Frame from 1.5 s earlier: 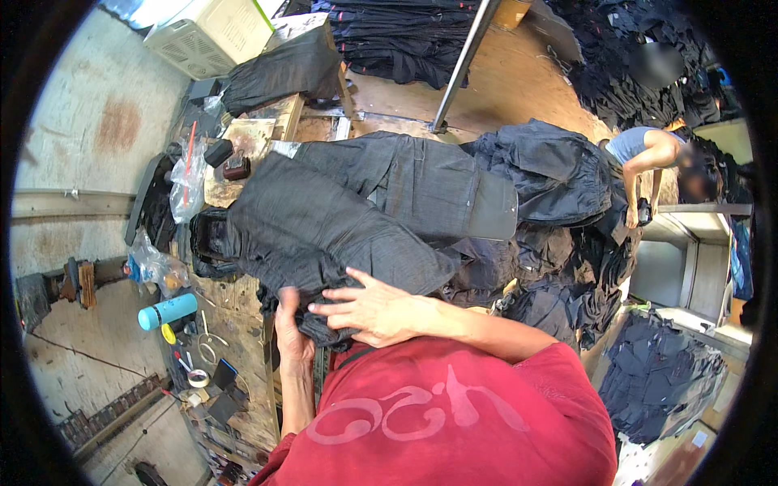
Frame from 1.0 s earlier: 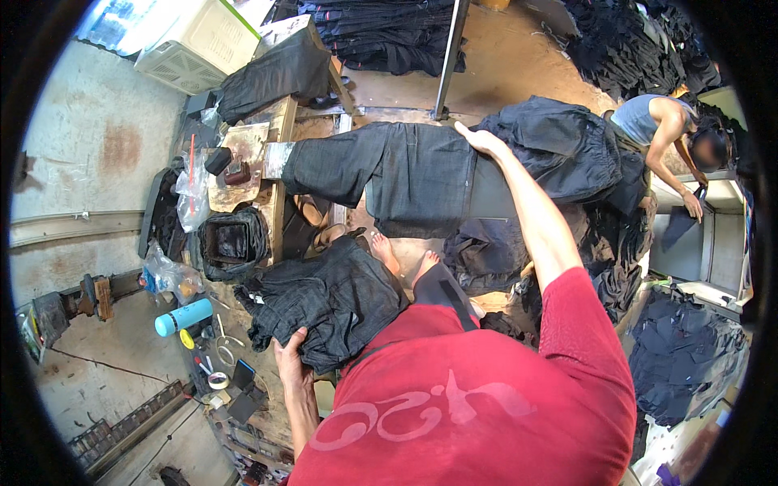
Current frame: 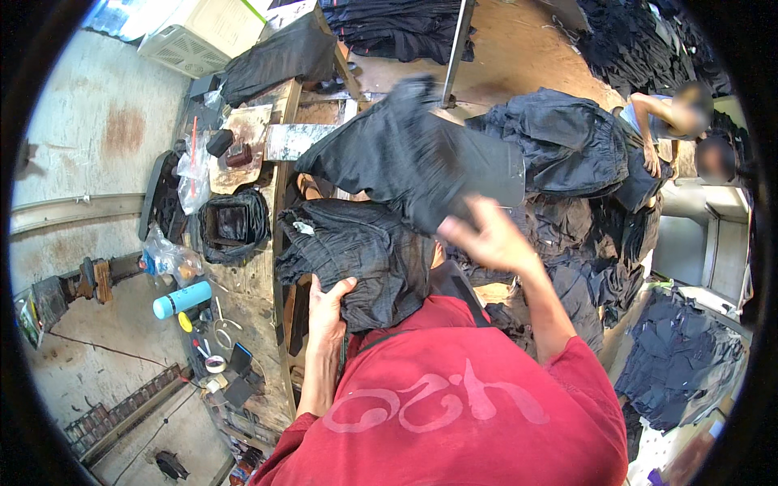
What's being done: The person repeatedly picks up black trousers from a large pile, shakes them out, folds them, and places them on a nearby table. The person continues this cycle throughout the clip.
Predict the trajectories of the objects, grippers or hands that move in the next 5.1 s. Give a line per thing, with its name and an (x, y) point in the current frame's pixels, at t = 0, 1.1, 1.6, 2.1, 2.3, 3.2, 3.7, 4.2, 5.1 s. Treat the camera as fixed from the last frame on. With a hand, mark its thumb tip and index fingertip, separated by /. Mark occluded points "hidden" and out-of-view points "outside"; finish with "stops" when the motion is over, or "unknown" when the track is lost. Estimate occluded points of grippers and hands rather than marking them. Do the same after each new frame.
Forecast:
bundle of black shorts: (359, 261) (540, 284) (606, 208) (560, 100) (536, 84) (570, 144) (546, 126) (511, 98) (541, 125)
stack of black shorts: hidden hidden (565, 222) (565, 222) (565, 222) (565, 222) (565, 222) (565, 213) (585, 214)
left hand: (354, 282)/(332, 257) (529, 327)/(520, 273) (598, 221)/(588, 182) (559, 94)/(548, 77) (546, 86)/(535, 68) (580, 144)/(581, 111) (557, 119)/(557, 92) (526, 81)/(523, 68) (552, 110)/(551, 98)
right hand: (448, 231)/(445, 195) (529, 298)/(537, 282) (504, 328)/(501, 330) (518, 331)/(516, 335) (520, 331)/(518, 334) (550, 360)/(546, 362) (582, 281)/(589, 286) (572, 213)/(582, 232) (574, 214)/(577, 224)

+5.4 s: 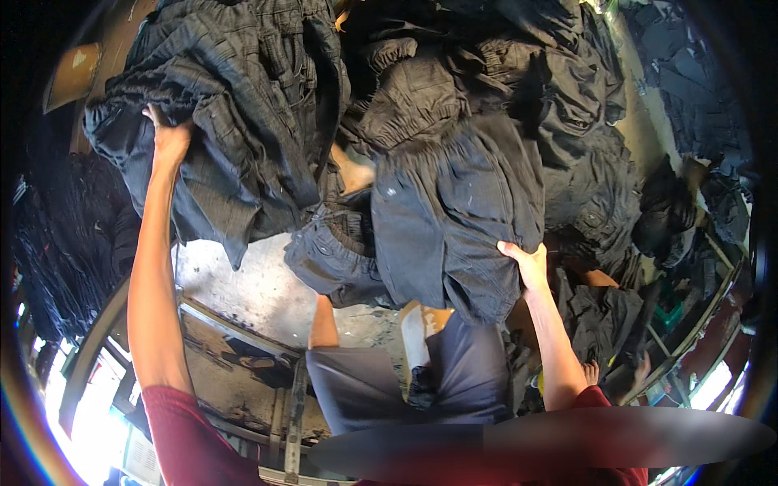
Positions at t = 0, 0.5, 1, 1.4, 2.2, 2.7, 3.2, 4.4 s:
bundle of black shorts: (219, 122) (220, 125) (164, 305) stops
stack of black shorts: (456, 219) (513, 289) (523, 458) outside (226, 470) (225, 481) stops
black shorts: hidden hidden hidden hidden hidden (216, 452) outside outside
left hand: (192, 118)/(150, 105) (189, 136)/(154, 125) (350, 479)/(336, 457) outside (247, 478)/(240, 461) (192, 460)/(190, 457) outside (237, 482)/(222, 476)
right hand: (496, 244)/(509, 228) (547, 329)/(559, 305) (585, 468)/(615, 406) unknown

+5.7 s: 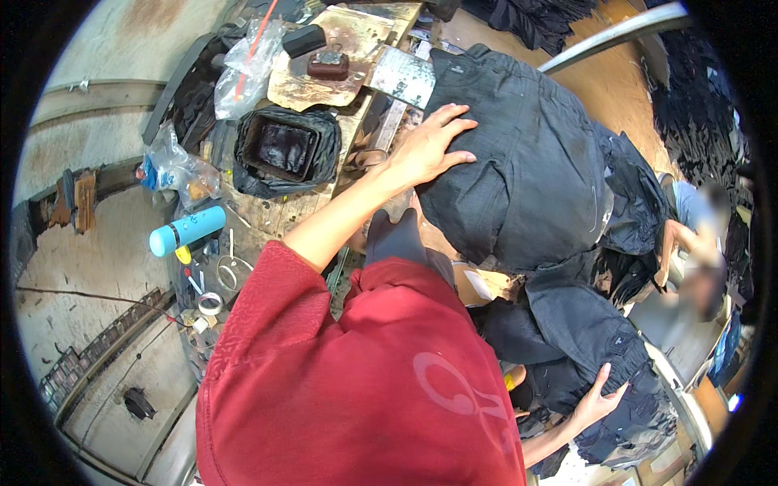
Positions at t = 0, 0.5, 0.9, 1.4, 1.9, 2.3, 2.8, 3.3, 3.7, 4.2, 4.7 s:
black shorts: (577, 340) (577, 338) (588, 322) (536, 225) (535, 231) (571, 305) (575, 328) (573, 361) (580, 300) (562, 268) (554, 274)
black shorts: (517, 152) (517, 152) (517, 152) (517, 152) (517, 152) (517, 152) (527, 163) (520, 156) (588, 217) (564, 229) (551, 234)
left hand: (471, 160)/(473, 125) (474, 159)/(475, 123) (434, 165)/(421, 144) (367, 318)/(369, 322) (376, 329)/(375, 328) (368, 288)/(366, 282) (482, 66)/(475, 39) (475, 58)/(464, 48) (518, 266)/(524, 238) (531, 304)/(517, 265) (508, 283)/(499, 254)
right hand: (611, 364)/(624, 367) (637, 355)/(638, 352) (623, 331)/(634, 319) (548, 216)/(545, 199) (547, 219)/(544, 200) (583, 325)/(584, 303) (579, 337)/(587, 331) (573, 371)/(580, 371) (560, 343)/(564, 337) (541, 295)/(545, 296) (536, 305)/(538, 305)

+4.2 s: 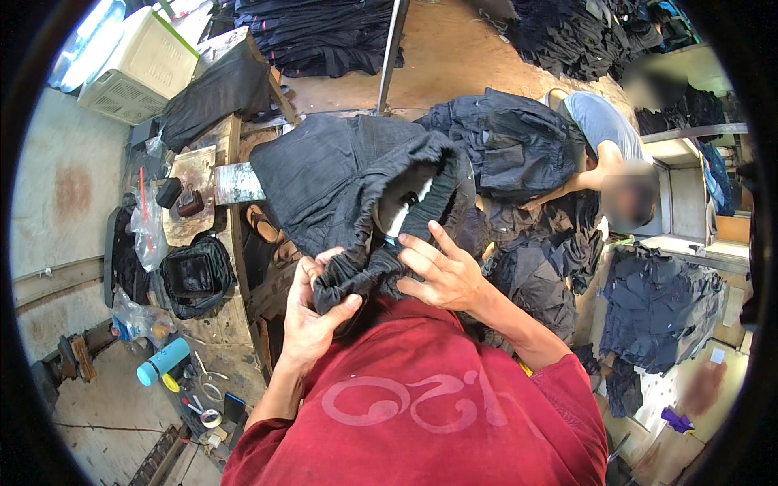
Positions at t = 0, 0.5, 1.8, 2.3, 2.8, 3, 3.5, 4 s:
black shorts: (425, 249) (427, 258) (482, 263) (473, 247) (462, 226) stops
black shorts: (389, 219) (385, 230) (373, 215) (452, 284) (475, 293) (499, 284) (498, 297) (488, 299)
black fabric piece: (298, 176) (298, 176) (298, 176) (298, 176) (298, 176) (298, 176) (305, 162) outside
left hand: (361, 300)/(323, 277) (340, 293)/(315, 276) (258, 247)/(253, 227) (463, 390)/(503, 354) (364, 249)/(364, 183) (352, 252)/(352, 190) (327, 199)/(325, 189) unknown
right hand: (404, 284)/(406, 283) (410, 295)/(412, 294) (515, 256)/(518, 248) (510, 288)/(488, 285) (535, 306)/(530, 288) (544, 307)/(548, 294) (548, 301)/(548, 291) (543, 310)/(544, 297)

